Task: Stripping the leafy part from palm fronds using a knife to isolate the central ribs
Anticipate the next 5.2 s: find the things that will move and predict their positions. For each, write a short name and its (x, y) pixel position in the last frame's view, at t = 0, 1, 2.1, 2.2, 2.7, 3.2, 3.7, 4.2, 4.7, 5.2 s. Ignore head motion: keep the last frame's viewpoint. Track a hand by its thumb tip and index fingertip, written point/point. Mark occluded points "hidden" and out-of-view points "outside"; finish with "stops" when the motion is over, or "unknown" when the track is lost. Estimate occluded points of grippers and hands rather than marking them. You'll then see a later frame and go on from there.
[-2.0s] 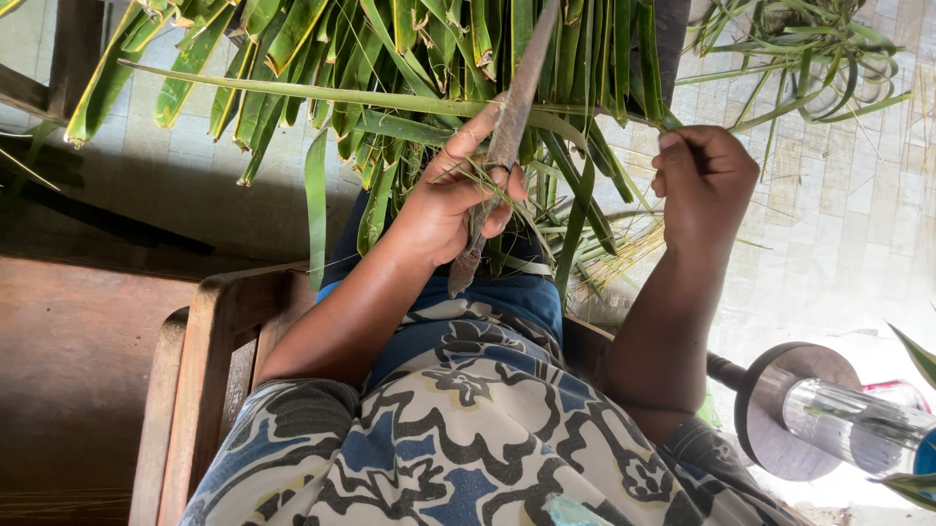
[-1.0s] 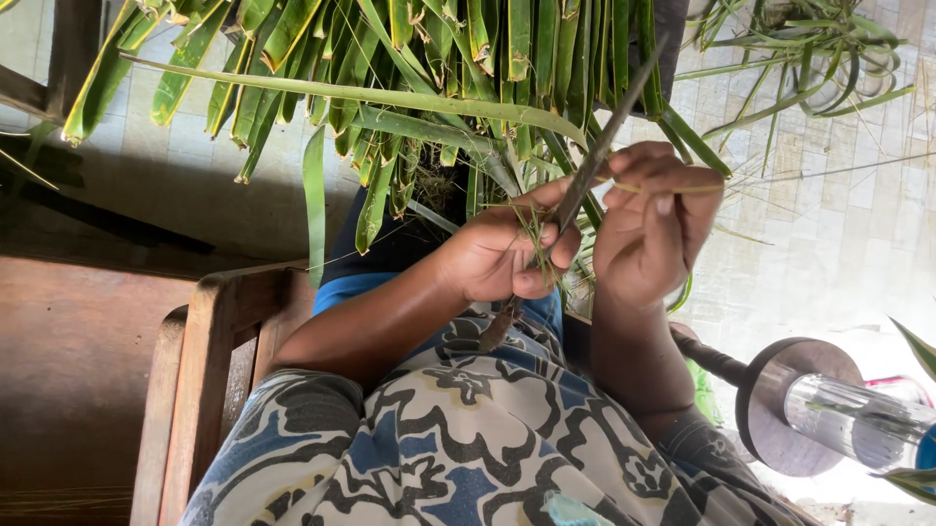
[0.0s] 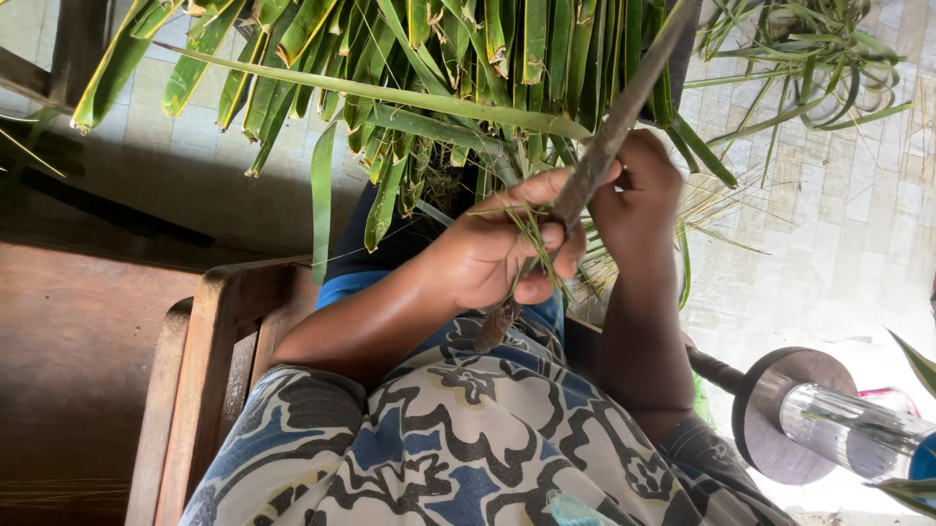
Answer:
long pointed knife: (581, 183) (620, 217) (599, 204) (591, 194) (545, 149) (537, 146) (394, 92) (556, 172) (499, 141) (512, 140)
thin palm leaf rib: (626, 178) (744, 254) (776, 186) (789, 191) (620, 375) (593, 119) (524, 108) (523, 98) (512, 113) (496, 100)
left hand: (554, 236)/(589, 169) (591, 270)/(633, 199) (580, 237)/(596, 158) (562, 239)/(585, 150) (544, 180)/(557, 162) (540, 187)/(550, 156) (409, 86)/(407, 64) (553, 194)/(551, 147) (496, 143)/(503, 99) (512, 162)/(527, 113)
right hand: (600, 145)/(589, 146) (784, 275)/(779, 264) (758, 179)/(752, 185) (743, 182)/(735, 184) (598, 164)/(567, 176) (591, 154)/(554, 162) (562, 162)/(554, 157) (557, 161)/(571, 153) (557, 171)/(568, 154) (557, 191)/(539, 185)

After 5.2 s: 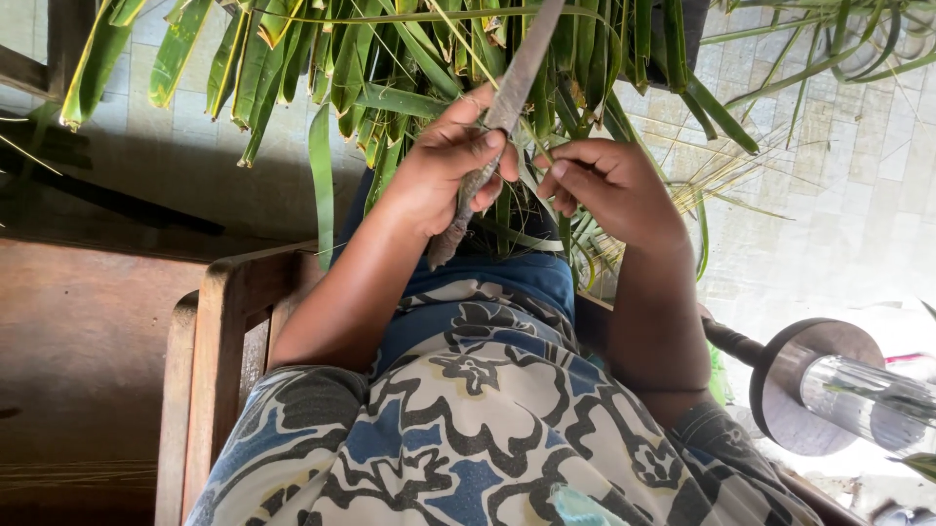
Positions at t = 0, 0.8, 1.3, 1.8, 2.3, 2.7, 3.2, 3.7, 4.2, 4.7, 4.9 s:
long pointed knife: (503, 117) (549, 173) (521, 127) (514, 128) (531, 143) (504, 120) (537, 157) (518, 121) (513, 122) (526, 141) (504, 118)
thin palm leaf rib: (486, 73) (528, 81) (524, 75) (514, 65) (511, 63) (493, 67) (509, 67) (509, 67) (498, 62) stops
left hand: (504, 142)/(519, 85) (531, 199)/(559, 123) (513, 148)/(518, 78) (504, 149)/(515, 81) (517, 167)/(535, 104) (500, 142)/(509, 79) (525, 181)/(551, 116) (511, 147)/(520, 82) (505, 149)/(515, 83) (515, 163)/(529, 101) (498, 138)/(509, 73)
right hand: (554, 169)/(536, 163) (568, 155)/(564, 141) (552, 163)/(544, 134) (548, 161)/(545, 138) (551, 154)/(549, 135) (542, 153)/(537, 139) (558, 148)/(551, 140) (545, 149)/(548, 132) (549, 156)/(547, 138) (555, 150)/(554, 134) (553, 155)/(550, 141)

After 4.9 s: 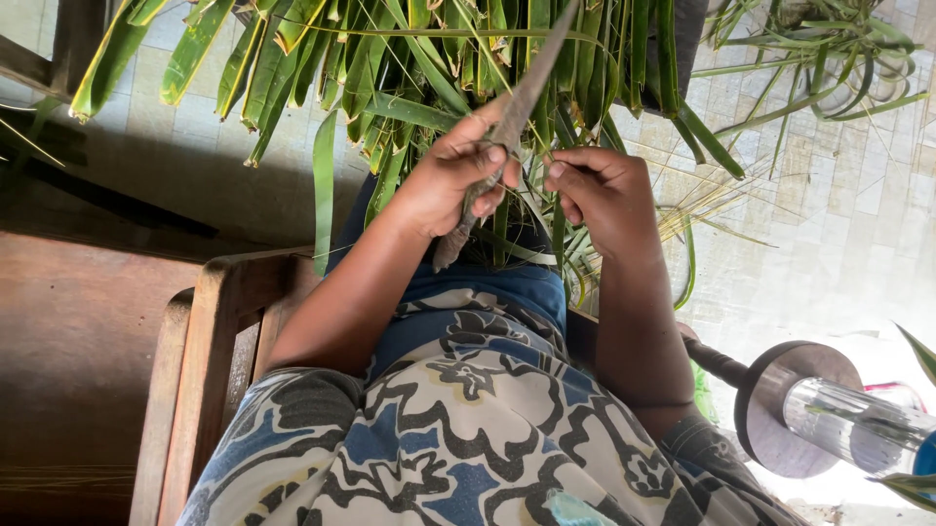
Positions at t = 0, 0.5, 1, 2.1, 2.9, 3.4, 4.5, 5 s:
long pointed knife: (507, 131) (493, 117) (539, 162) (544, 158) (536, 159) (499, 124) (518, 135) (545, 168)
thin palm leaf rib: (503, 80) (504, 88) (524, 81) (537, 88) (530, 84) (525, 98) (521, 91) (528, 91)
left hand: (501, 150)/(514, 90) (485, 131)/(494, 72) (531, 180)/(550, 121) (531, 177)/(545, 124) (525, 179)/(541, 122) (492, 138)/(504, 85) (513, 154)/(522, 95) (535, 189)/(556, 131)

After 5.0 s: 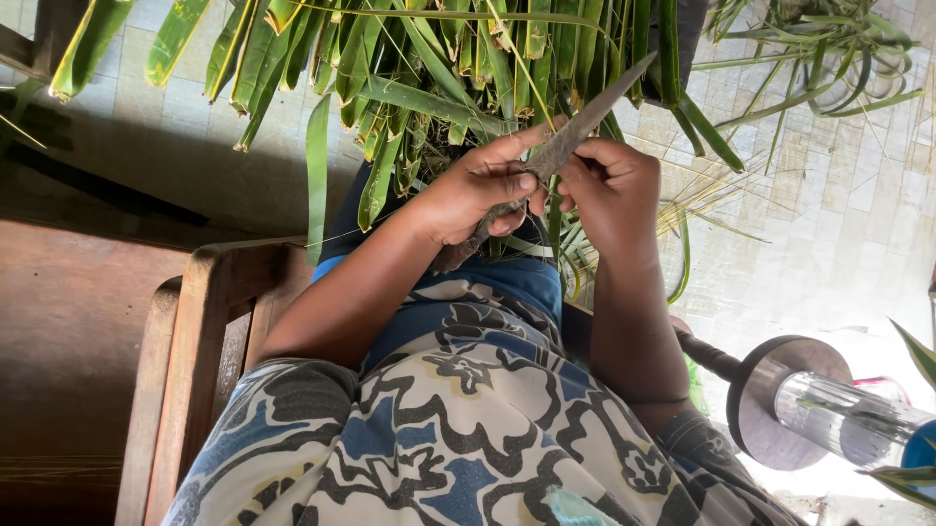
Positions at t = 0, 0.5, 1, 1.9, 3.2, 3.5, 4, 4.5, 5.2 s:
long pointed knife: (546, 161) (545, 149) (538, 151) (524, 139) (540, 161) (542, 148) (538, 147) (508, 114) (534, 165)
thin palm leaf rib: (529, 80) (534, 80) (524, 71) (533, 93) (525, 81) (529, 75) (536, 67) (512, 68) (517, 72)
left hand: (536, 181)/(558, 123) (534, 170)/(550, 118) (526, 170)/(544, 115) (518, 160)/(536, 108) (524, 179)/(551, 118) (530, 167)/(554, 112) (525, 169)/(546, 103) (500, 140)/(513, 77) (522, 186)/(546, 119)
right hand: (564, 154)/(560, 148) (561, 155)/(558, 149) (558, 158)/(559, 145) (554, 156)/(552, 136) (558, 152)/(555, 148) (560, 151)/(565, 145) (558, 153)/(554, 137) (547, 166)/(536, 135) (552, 158)/(545, 147)

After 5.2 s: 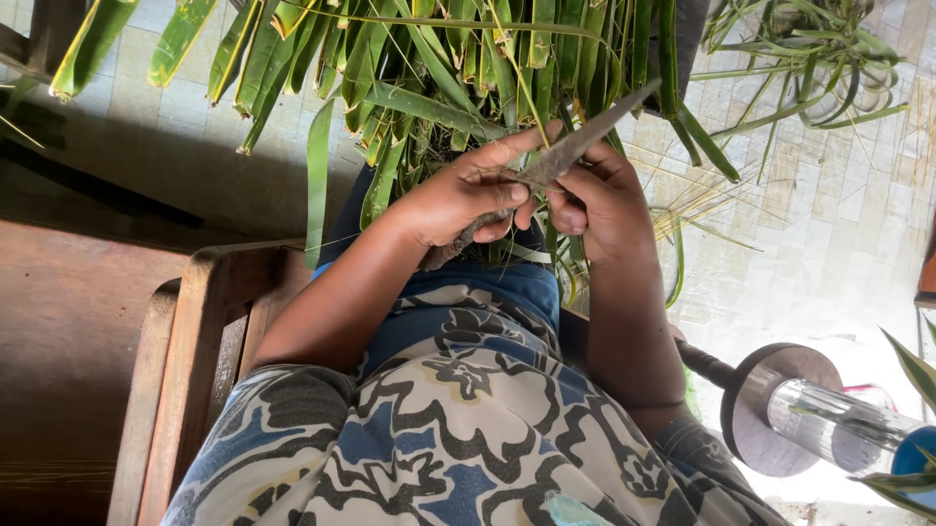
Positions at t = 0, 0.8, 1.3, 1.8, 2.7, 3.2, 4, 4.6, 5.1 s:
long pointed knife: (538, 172) (530, 184) (539, 176) (537, 178) (501, 120) (515, 136) (506, 131) (547, 177) (542, 164)
thin palm leaf rib: (522, 80) (525, 94) (537, 89) (529, 82) (510, 84) (514, 84) (508, 96) (528, 91) (530, 84)
left hand: (526, 193)/(550, 127) (516, 204)/(555, 147) (518, 195)/(549, 137) (516, 203)/(547, 144) (489, 151)/(503, 84) (499, 169)/(523, 99) (490, 161)/(512, 98) (533, 198)/(558, 121) (528, 183)/(553, 113)
right hand: (555, 166)/(549, 154) (558, 177)/(556, 170) (554, 172)/(552, 169) (556, 171)/(551, 167) (552, 185)/(546, 168) (557, 182)/(550, 166) (551, 189)/(536, 169) (571, 157)/(559, 142) (567, 155)/(551, 172)

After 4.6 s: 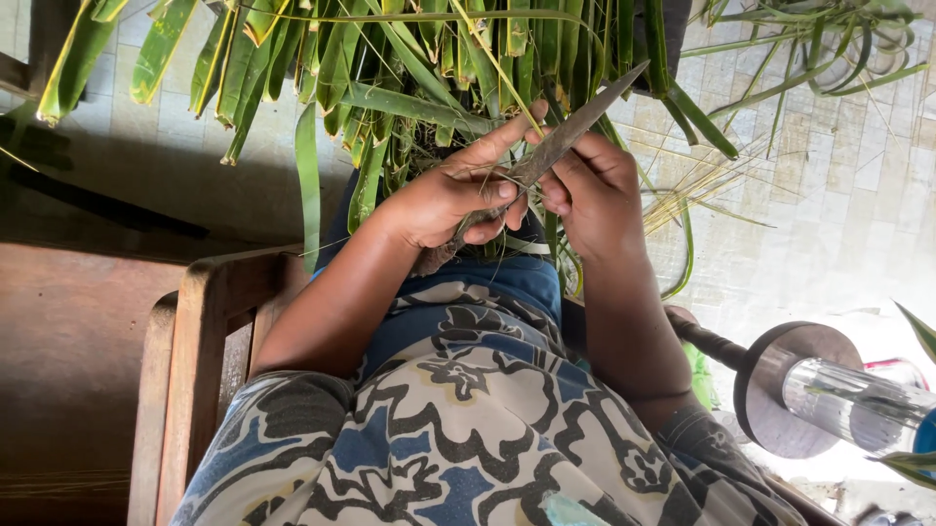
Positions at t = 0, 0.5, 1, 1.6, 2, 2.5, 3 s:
long pointed knife: (529, 168) (524, 154) (520, 142) (500, 132) (510, 132) (509, 126) (473, 114)
thin palm leaf rib: (505, 80) (503, 74) (497, 72) (489, 63) (498, 63) (495, 60) (481, 65)
left hand: (517, 191)/(536, 110) (511, 176)/(531, 101) (505, 167)/(525, 105) (487, 155)/(506, 90) (499, 159)/(516, 95) (494, 153)/(505, 92) (466, 136)/(484, 75)
right hand: (553, 146)/(541, 131) (546, 144)/(532, 163) (547, 144)/(539, 147) (545, 151)/(537, 146) (546, 146)/(536, 143) (544, 146)/(530, 146) (534, 152)/(517, 149)

